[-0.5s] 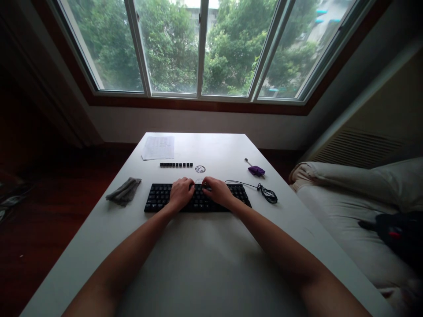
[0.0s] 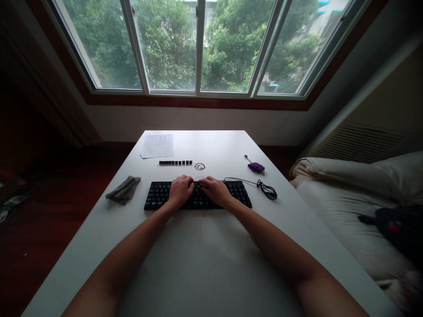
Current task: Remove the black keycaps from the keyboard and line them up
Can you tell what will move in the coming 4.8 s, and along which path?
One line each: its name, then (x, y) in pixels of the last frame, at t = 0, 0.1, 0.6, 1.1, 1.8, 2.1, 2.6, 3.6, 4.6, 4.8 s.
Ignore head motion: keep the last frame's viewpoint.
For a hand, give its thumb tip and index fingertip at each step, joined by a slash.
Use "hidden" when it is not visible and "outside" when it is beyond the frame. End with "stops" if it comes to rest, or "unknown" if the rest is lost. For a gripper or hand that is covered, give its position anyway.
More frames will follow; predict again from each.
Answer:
wire keycap puller with black handle: (202, 183) (203, 183) (203, 168) (201, 166) (199, 163) (198, 162) (206, 163) (204, 170) stops
black keycap: (198, 184) (198, 184) (199, 167) (195, 162) stops
right hand: (203, 189)/(199, 182) (204, 187)/(199, 182) (203, 171)/(201, 168) (196, 164)/(194, 162) (195, 163)/(194, 160) (196, 159)/(196, 157) (207, 152)/(202, 161) (204, 170)/(201, 167) (203, 171)/(203, 170) (202, 173)/(201, 171)

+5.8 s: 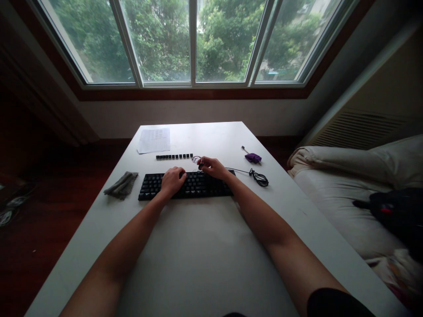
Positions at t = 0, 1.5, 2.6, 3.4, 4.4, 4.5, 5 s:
wire keycap puller with black handle: (201, 165) (196, 166) (194, 167) (200, 155) (198, 150) stops
black keycap: (200, 169) (189, 170) (185, 169) (192, 161) (193, 154) stops
left hand: (186, 174)/(185, 175) (187, 175)/(189, 170) (185, 173)/(185, 165) (186, 174)/(187, 166) (187, 176)/(190, 174) stops
right hand: (200, 168)/(197, 165) (196, 166)/(193, 167) (191, 169)/(192, 170) (194, 161)/(196, 162) (195, 154)/(196, 154) stops

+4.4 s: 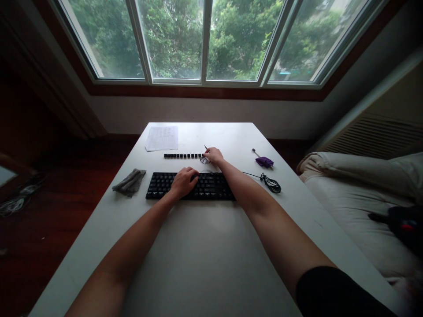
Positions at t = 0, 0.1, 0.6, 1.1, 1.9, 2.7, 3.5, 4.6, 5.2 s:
wire keycap puller with black handle: (208, 151) (208, 150) (208, 150) (216, 154) (215, 163) (215, 166) (216, 162) (216, 162) (216, 167)
right hand: (204, 155)/(206, 155) (204, 155)/(206, 155) (205, 154)/(206, 154) (215, 148)/(213, 154) (216, 162)/(214, 161) (216, 171)/(214, 169) (216, 163)/(216, 161) (216, 162)/(216, 162) (217, 173)/(215, 171)

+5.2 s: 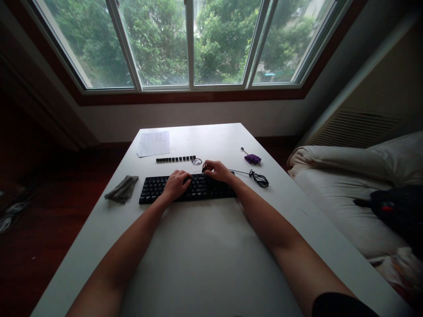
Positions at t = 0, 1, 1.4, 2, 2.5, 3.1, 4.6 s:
black keycap: hidden (204, 173) (203, 172) (192, 175) (192, 176) (193, 176) hidden
right hand: (205, 172)/(204, 171) (205, 165)/(206, 168) (209, 160)/(210, 164) (196, 169)/(197, 169) (195, 170)/(196, 172) (196, 170)/(198, 171) (205, 162)/(206, 166)

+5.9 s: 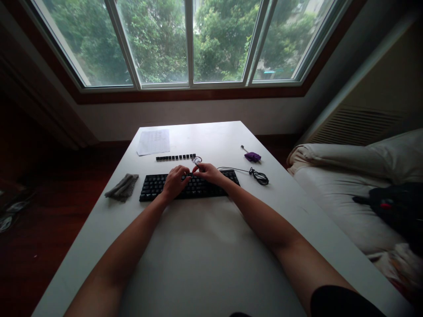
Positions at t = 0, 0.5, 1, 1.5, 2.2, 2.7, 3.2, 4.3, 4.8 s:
wire keycap puller with black handle: (198, 168) (197, 170) (198, 171) (198, 171) (204, 156) (201, 154) stops
black keycap: (189, 173) (190, 173) (190, 173) (191, 173) (198, 156) (196, 154) stops
right hand: (195, 174)/(194, 173) (194, 176)/(192, 173) (195, 176)/(194, 173) (195, 177)/(192, 172) (200, 158)/(200, 154) (199, 155)/(199, 154) stops

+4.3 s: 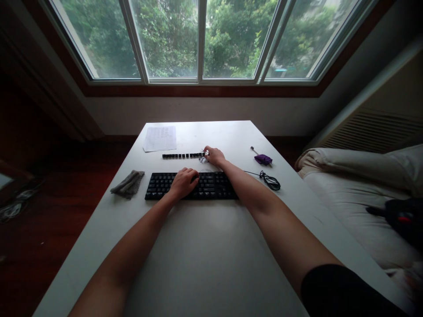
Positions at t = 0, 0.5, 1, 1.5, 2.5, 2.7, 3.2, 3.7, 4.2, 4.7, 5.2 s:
wire keycap puller with black handle: (208, 154) (208, 154) (208, 153) (214, 146) (222, 159) (224, 158) (221, 162) (221, 163) (220, 166) (223, 165) (224, 166)
right hand: (206, 156)/(205, 152) (206, 156)/(205, 151) (205, 155)/(205, 151) (211, 146)/(211, 147) (225, 157)/(225, 158) (227, 155)/(227, 156) (222, 159)/(221, 159) (221, 160)/(221, 161) (221, 166)/(220, 168) (225, 163)/(225, 164) (226, 163)/(226, 165)

